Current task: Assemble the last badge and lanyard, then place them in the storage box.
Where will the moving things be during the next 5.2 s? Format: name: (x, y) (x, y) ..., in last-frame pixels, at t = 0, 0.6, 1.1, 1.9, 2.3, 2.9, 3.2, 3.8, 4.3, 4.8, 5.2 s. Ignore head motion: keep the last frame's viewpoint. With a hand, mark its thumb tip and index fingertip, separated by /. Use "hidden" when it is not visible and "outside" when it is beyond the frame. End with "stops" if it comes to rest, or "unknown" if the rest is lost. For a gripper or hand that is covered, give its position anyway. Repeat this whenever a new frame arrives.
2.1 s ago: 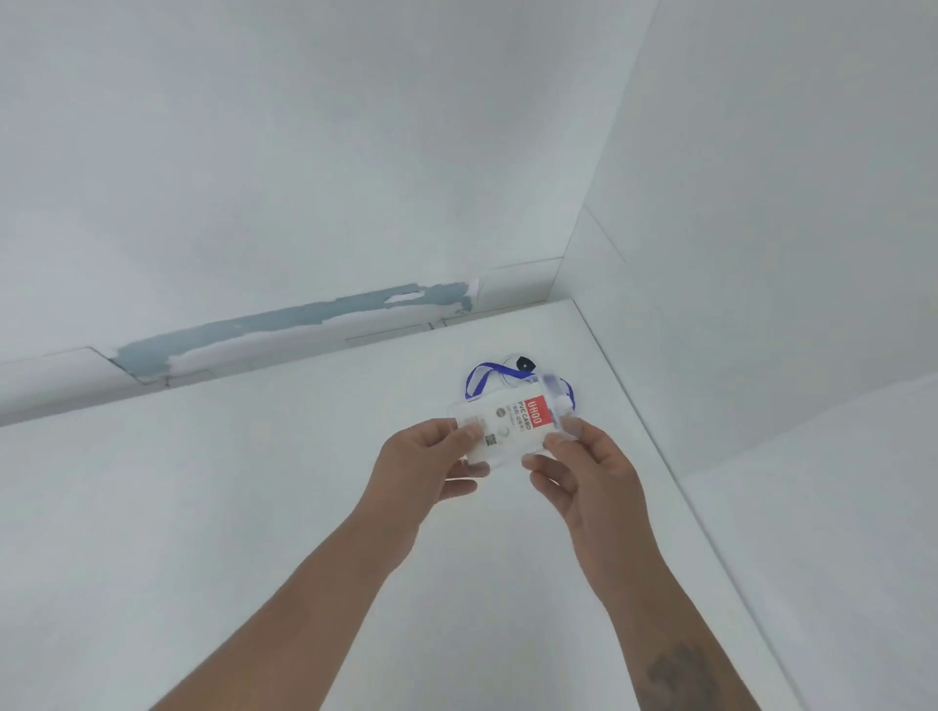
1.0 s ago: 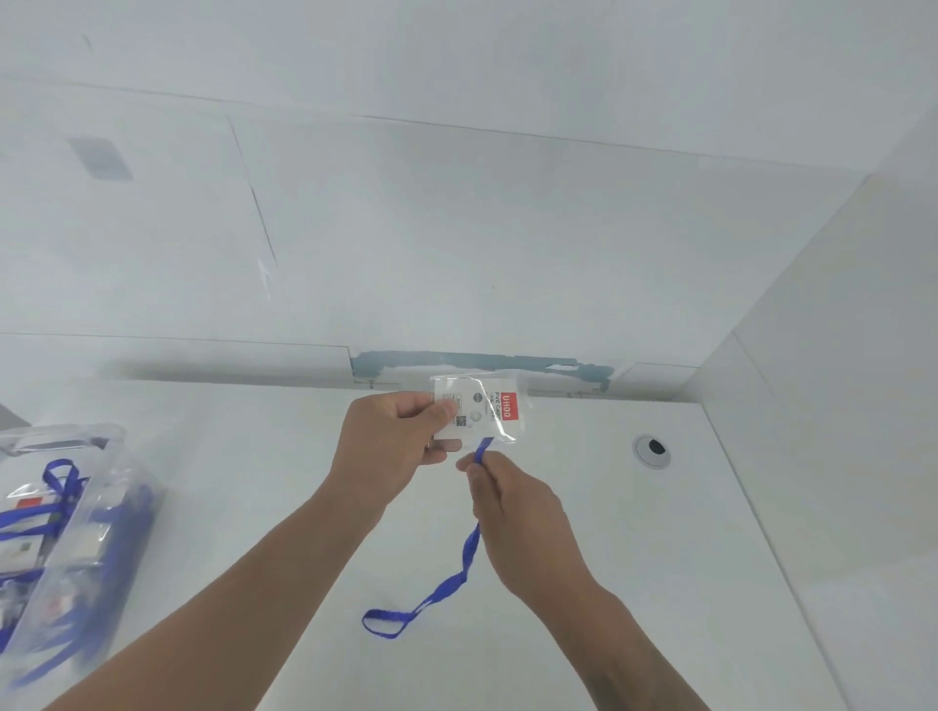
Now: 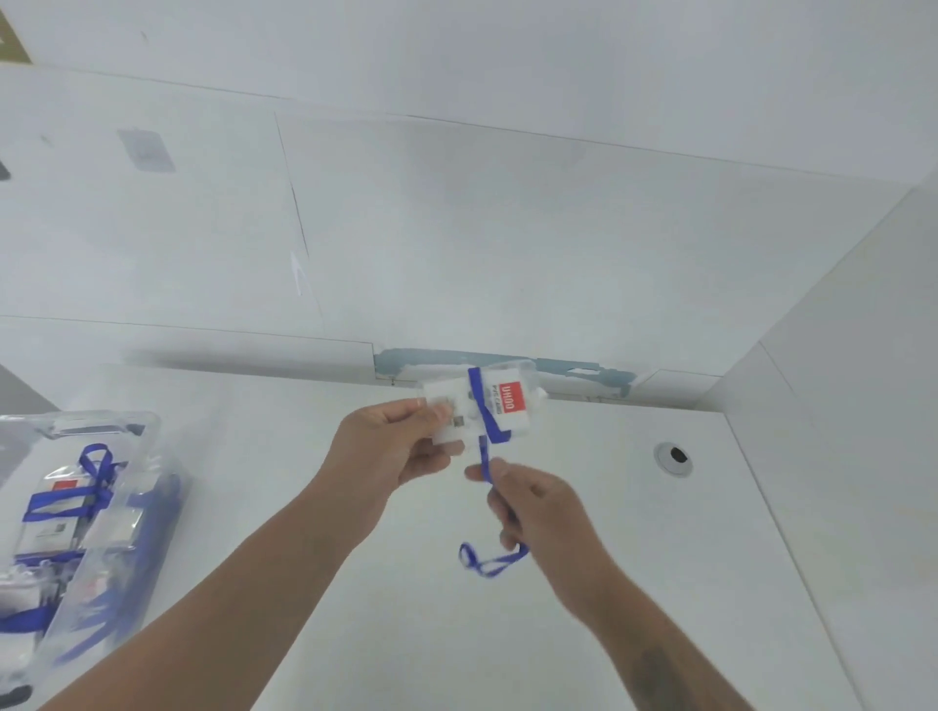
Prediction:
clear badge holder with red-logo card: (481, 403) (458, 491) (378, 493) (334, 470) (355, 474) (410, 484) (389, 472) (413, 576) (401, 493) (409, 460) (407, 463)
blue lanyard: (488, 440) (453, 486) (382, 492) (346, 476) (360, 505) (412, 491) (404, 488) (409, 576) (401, 496) (412, 460) (411, 465)
left hand: (449, 408)/(457, 414) (409, 470)/(424, 482) (342, 473)/(351, 489) (305, 490)/(317, 487) (315, 487)/(321, 487) (385, 462)/(397, 460) (367, 455)/(376, 447) (398, 534)/(417, 531) (365, 475)/(384, 453) (382, 468)/(388, 453) (374, 457)/(386, 458)
right hand: (489, 474)/(466, 489) (465, 440)/(454, 442) (389, 488)/(376, 480) (386, 454)/(348, 449) (355, 482)/(356, 473) (411, 484)/(410, 477) (421, 536)/(416, 514) (403, 496)/(400, 489) (402, 454)/(376, 459) (420, 458)/(431, 429) (432, 458)/(434, 439)

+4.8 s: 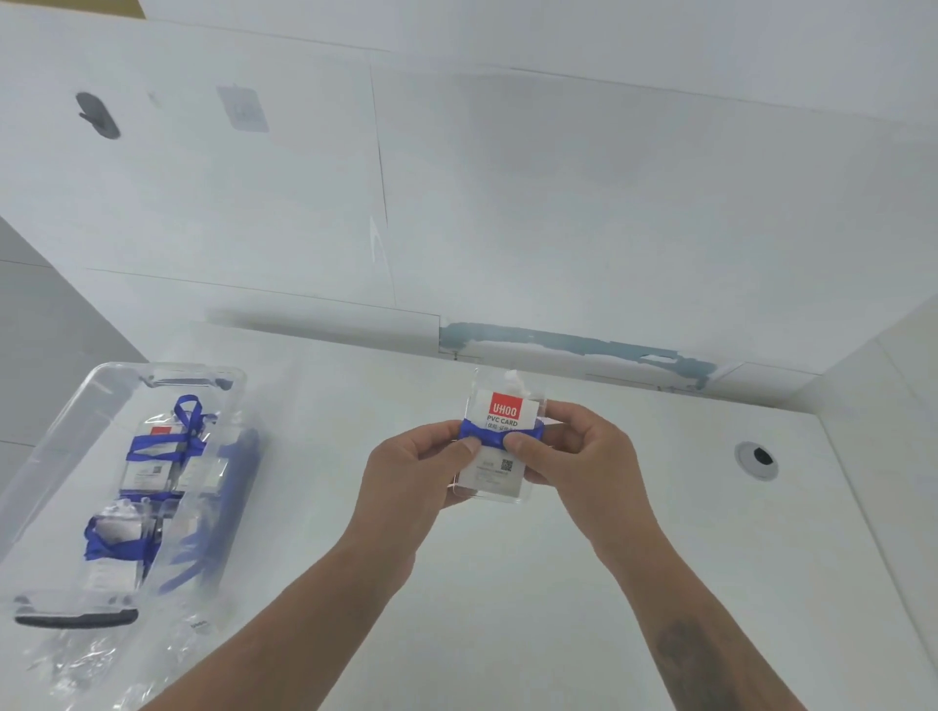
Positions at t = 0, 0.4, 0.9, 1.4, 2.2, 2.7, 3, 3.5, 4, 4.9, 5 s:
clear badge holder with red-logo card: (500, 435) (497, 438) (476, 448) (291, 461) (97, 462) (132, 429) (163, 434) (211, 449) stops
blue lanyard: (498, 435) (497, 441) (476, 451) (288, 464) (91, 464) (130, 426) (163, 431) (212, 445) stops
left hand: (472, 441)/(479, 426) (465, 429)/(476, 431) (443, 436)/(452, 443) (249, 444)/(259, 451) (68, 450)/(64, 453) (104, 412)/(109, 416) (140, 420)/(128, 424) (192, 438)/(189, 444) (197, 432)/(189, 446) outside/(6, 322) outside
right hand: (512, 435)/(522, 405) (523, 436)/(524, 416) (510, 449)/(506, 436) (312, 464)/(313, 451) (105, 446)/(120, 439) (103, 452)/(141, 441) (126, 474)/(133, 476) (171, 481)/(167, 488) (167, 468)/(176, 478) (58, 389)/(131, 345) (69, 413)/(146, 349)

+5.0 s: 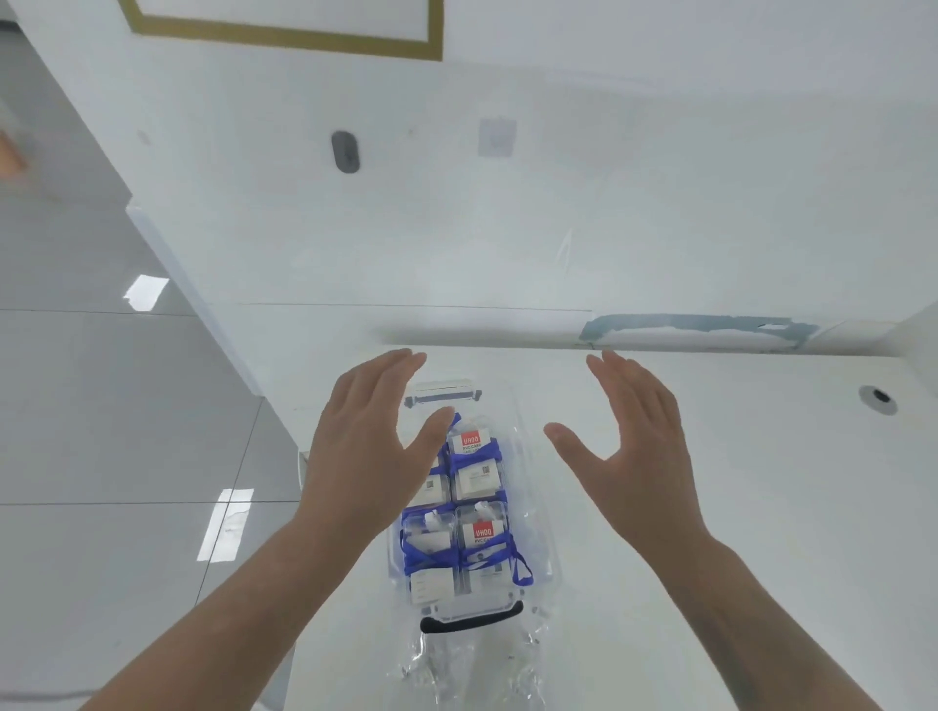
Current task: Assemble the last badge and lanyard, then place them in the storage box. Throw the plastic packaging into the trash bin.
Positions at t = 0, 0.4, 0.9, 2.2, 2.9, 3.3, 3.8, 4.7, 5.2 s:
crumpled clear plastic wrapper: (428, 667) (428, 667) (428, 667) (428, 667) (450, 670) outside outside outside outside
crumpled clear plastic wrapper: (528, 660) (528, 660) (528, 660) (528, 660) (538, 654) outside outside outside outside
left hand: (439, 408)/(416, 355) (422, 464)/(393, 397) (442, 589)/(406, 504) outside/(422, 652) (458, 695)/(435, 633) outside/(441, 680) outside outside outside
right hand: (556, 426)/(592, 362) (551, 475)/(599, 402) (595, 598)/(642, 508) (532, 710)/(555, 656) (527, 667)/(543, 626) outside/(569, 681) outside outside outside

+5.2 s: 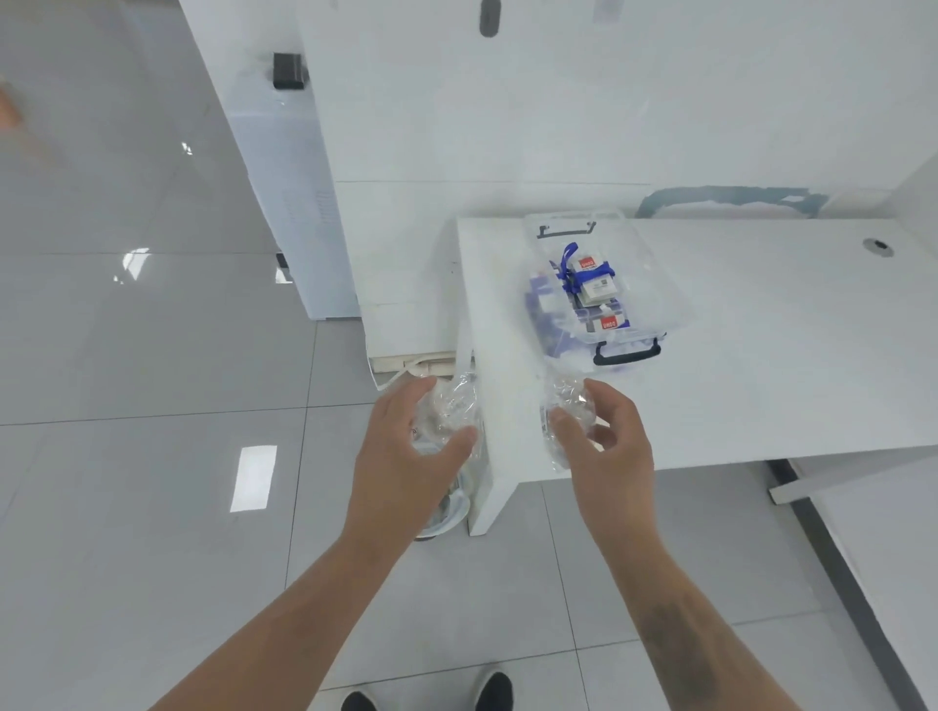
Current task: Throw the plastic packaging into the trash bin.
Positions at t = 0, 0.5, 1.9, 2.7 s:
crumpled clear plastic wrapper: (446, 413) (427, 419) (396, 474) (412, 506)
crumpled clear plastic wrapper: (567, 415) (513, 419) (433, 473) (422, 502)
left hand: (468, 430)/(438, 379) (453, 426)/(414, 384) (406, 480)/(391, 461) (411, 481)/(395, 462)
right hand: (560, 408)/(586, 381) (511, 420)/(527, 390) (430, 475)/(439, 461) (433, 470)/(440, 460)

